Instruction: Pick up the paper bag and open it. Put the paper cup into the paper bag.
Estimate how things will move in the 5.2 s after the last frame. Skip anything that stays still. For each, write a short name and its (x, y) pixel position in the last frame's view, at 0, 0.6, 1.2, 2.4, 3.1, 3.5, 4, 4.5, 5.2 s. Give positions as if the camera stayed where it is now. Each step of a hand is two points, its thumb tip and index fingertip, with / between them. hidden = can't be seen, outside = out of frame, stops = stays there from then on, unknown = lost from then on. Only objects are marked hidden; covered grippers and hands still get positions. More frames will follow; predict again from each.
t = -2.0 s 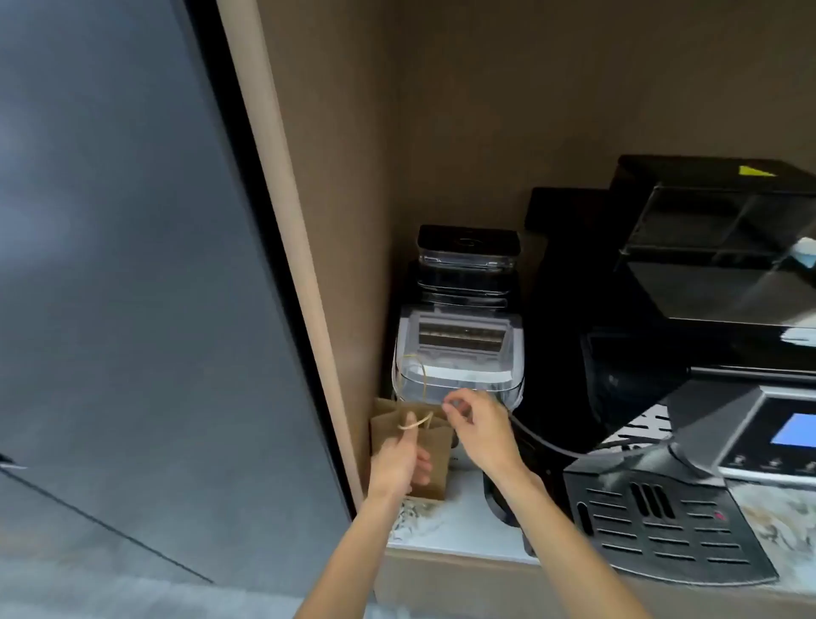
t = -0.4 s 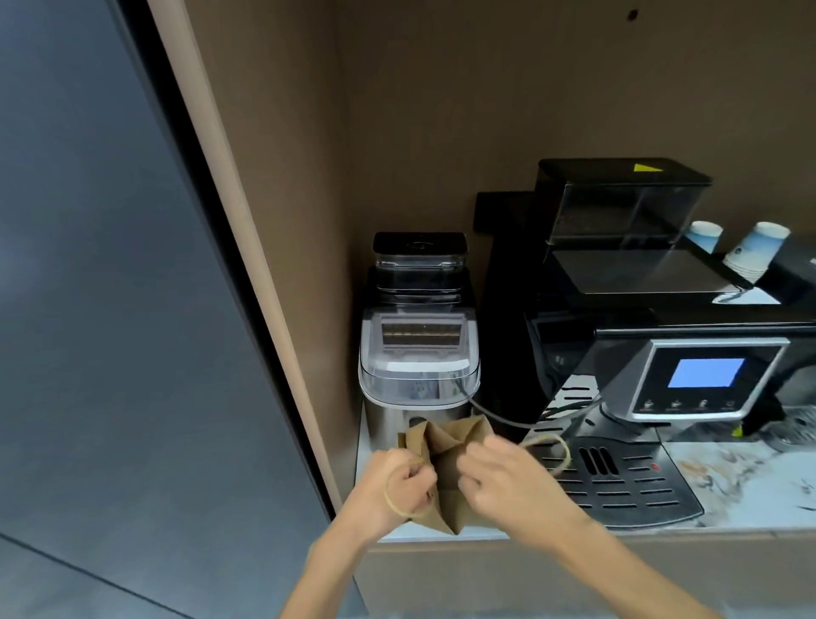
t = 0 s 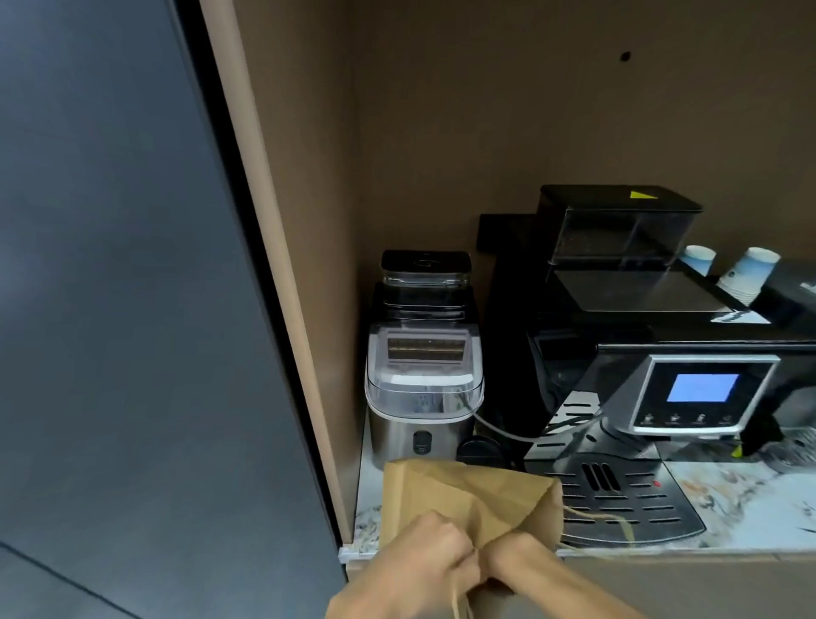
brown paper bag: (469, 517) (449, 516) (488, 537) outside outside (808, 467) (790, 444) (786, 439) (773, 434)
left hand: (472, 550)/(451, 567) (411, 513)/(387, 548) (458, 525)/(423, 537) outside outside (764, 472)/(740, 417) (773, 459)/(737, 404) (782, 455)/(732, 412) (771, 449)/(715, 405)

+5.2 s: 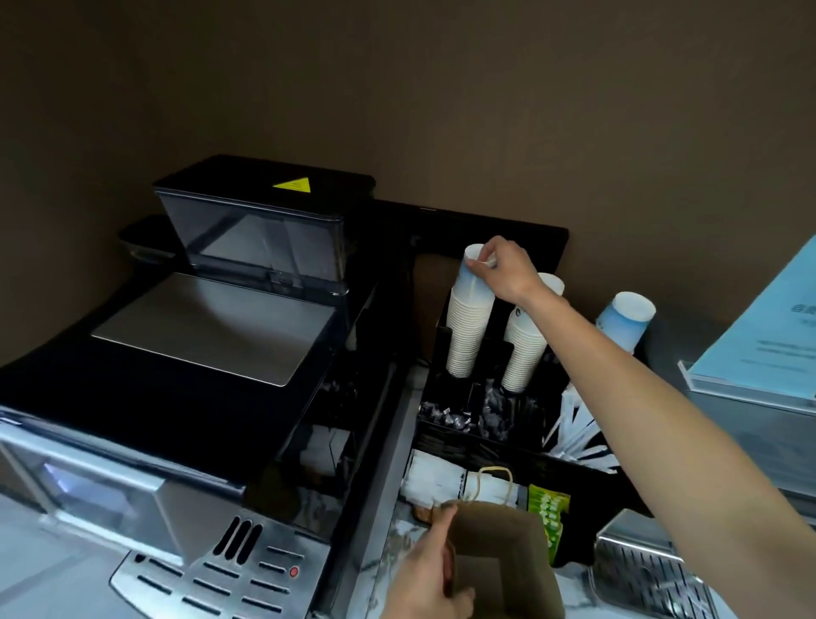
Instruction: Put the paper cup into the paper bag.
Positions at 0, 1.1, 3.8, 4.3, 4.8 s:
blue and white paper cup: (474, 273) (559, 324) hidden hidden (458, 562)
left hand: (475, 582)/(457, 496) (470, 600)/(455, 501) unknown
right hand: (467, 258)/(481, 262) (611, 321)/(601, 267) unknown

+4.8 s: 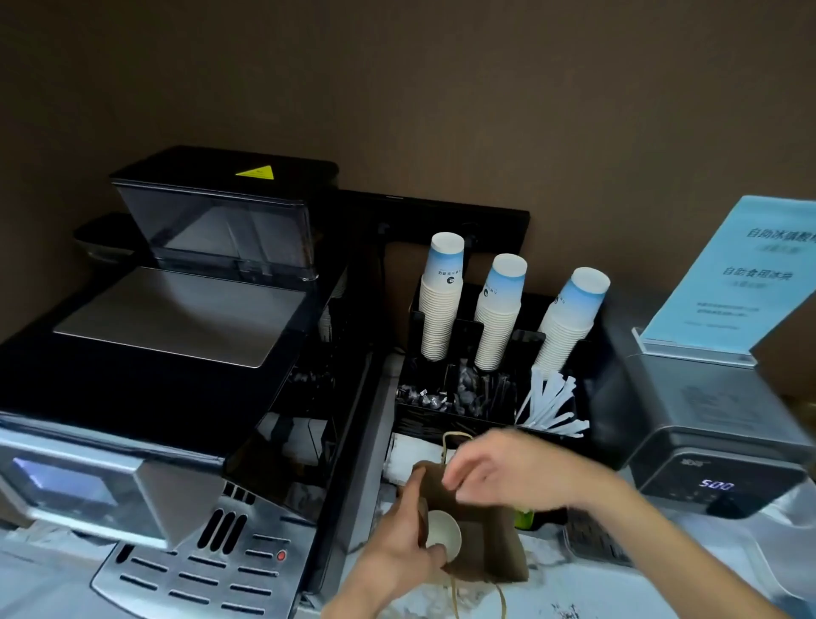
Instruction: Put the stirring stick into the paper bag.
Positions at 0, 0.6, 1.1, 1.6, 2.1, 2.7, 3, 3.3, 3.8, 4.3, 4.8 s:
brown paper bag: hidden (471, 524) (470, 519) (468, 519) (464, 516) (468, 524) (471, 524) (472, 524) (465, 521) (457, 519) (486, 545)
wrapped dark stirring stick: hidden hidden hidden hidden (424, 392) (479, 344) (544, 358) (495, 514) hidden hidden hidden

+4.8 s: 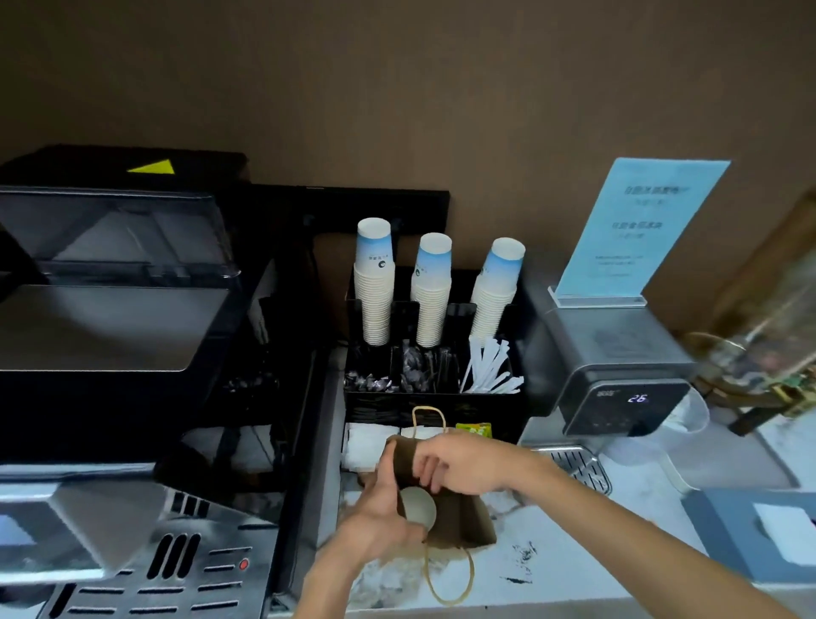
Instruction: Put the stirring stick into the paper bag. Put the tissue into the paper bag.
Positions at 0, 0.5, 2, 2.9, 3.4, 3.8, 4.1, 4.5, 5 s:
brown paper bag: (444, 504) (509, 499) (540, 504) (543, 505) (556, 510) (565, 509) (565, 508) (572, 512) (577, 506)
white tissue: (788, 532) (788, 532) outside (571, 479) (543, 473) (538, 482) (552, 490) (576, 504) (576, 504)
left hand: (419, 516)/(393, 445) (496, 531)/(463, 433) (530, 536)/(501, 442) (545, 543)/(493, 438) (557, 542)/(505, 444) (568, 543)/(514, 446) (563, 541)/(518, 448) (563, 543)/(527, 452) (549, 516)/(523, 458)
right hand: (448, 469)/(420, 477) (690, 574)/(674, 566) (812, 501)/(810, 503) (562, 473)/(560, 488) (540, 487)/(542, 500) (542, 500)/(542, 501) unknown

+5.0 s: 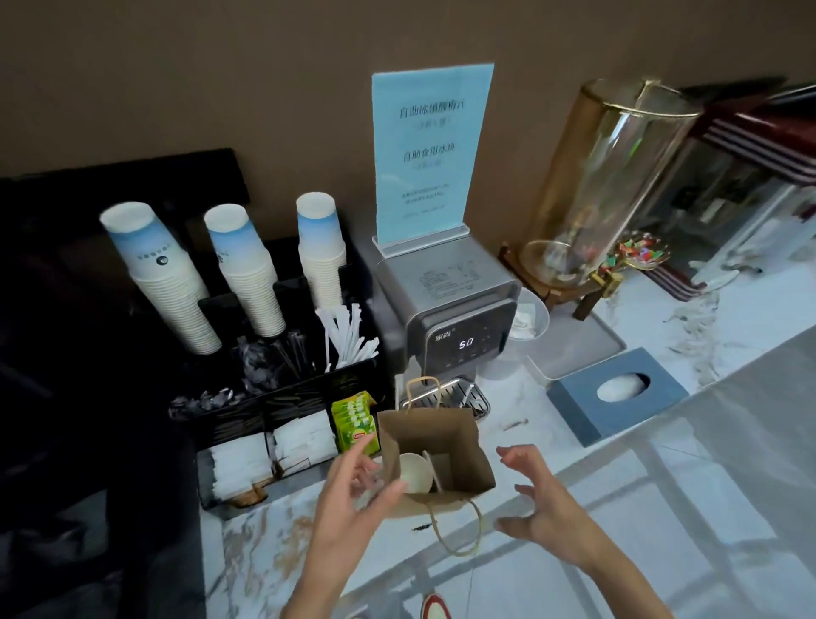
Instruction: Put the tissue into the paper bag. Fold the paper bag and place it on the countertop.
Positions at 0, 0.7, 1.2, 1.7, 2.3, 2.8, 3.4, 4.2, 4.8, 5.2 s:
brown paper bag: (433, 459) (421, 473) (417, 475) (415, 483) (409, 479) (404, 479) (412, 473) (575, 518) outside outside
left hand: (406, 482)/(377, 430) (405, 482)/(403, 474) (402, 494)/(400, 454) (385, 473)/(375, 469) (375, 481)/(390, 467) (398, 473)/(389, 452) (393, 445)/(400, 435) (555, 446)/(560, 440) outside outside
right hand: (491, 527)/(495, 464) (448, 492)/(451, 466) (434, 511)/(431, 464) (455, 466)/(455, 439) (433, 471)/(436, 463) (410, 480)/(417, 464) (409, 440)/(409, 428) (608, 459)/(598, 449) outside outside

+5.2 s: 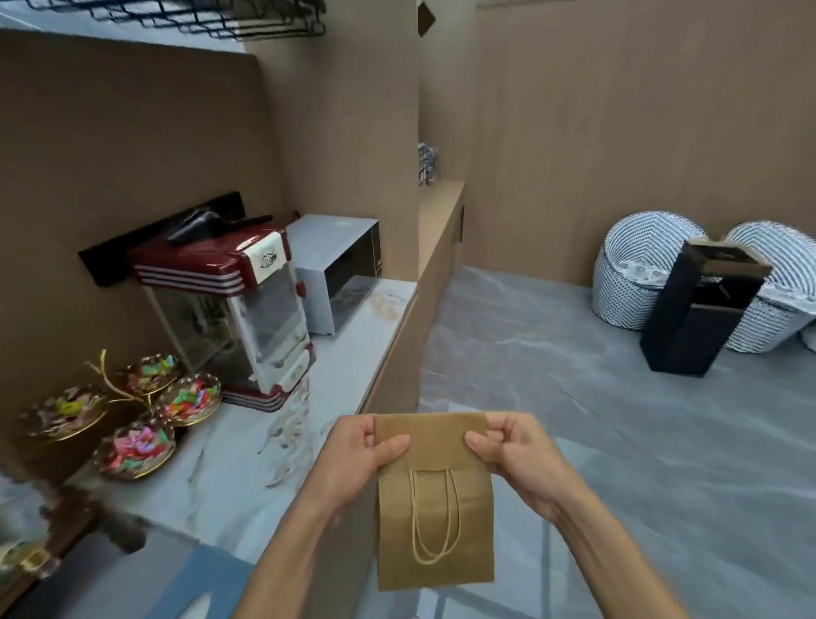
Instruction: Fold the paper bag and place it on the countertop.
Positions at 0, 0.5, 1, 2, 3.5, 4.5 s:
brown paper bag: (435, 500) (451, 296) (469, 238) (431, 200) (390, 230) (391, 223)
left hand: (407, 444)/(414, 439) (434, 269)/(441, 268) (456, 222)/(463, 221) (418, 195)/(421, 195) (387, 232)/(384, 231) (389, 224)/(383, 222)
right hand: (464, 439)/(445, 432) (471, 271)/(461, 268) (483, 222)/(476, 220) (432, 189)/(431, 192) (393, 229)/(389, 229) (395, 220)/(388, 221)

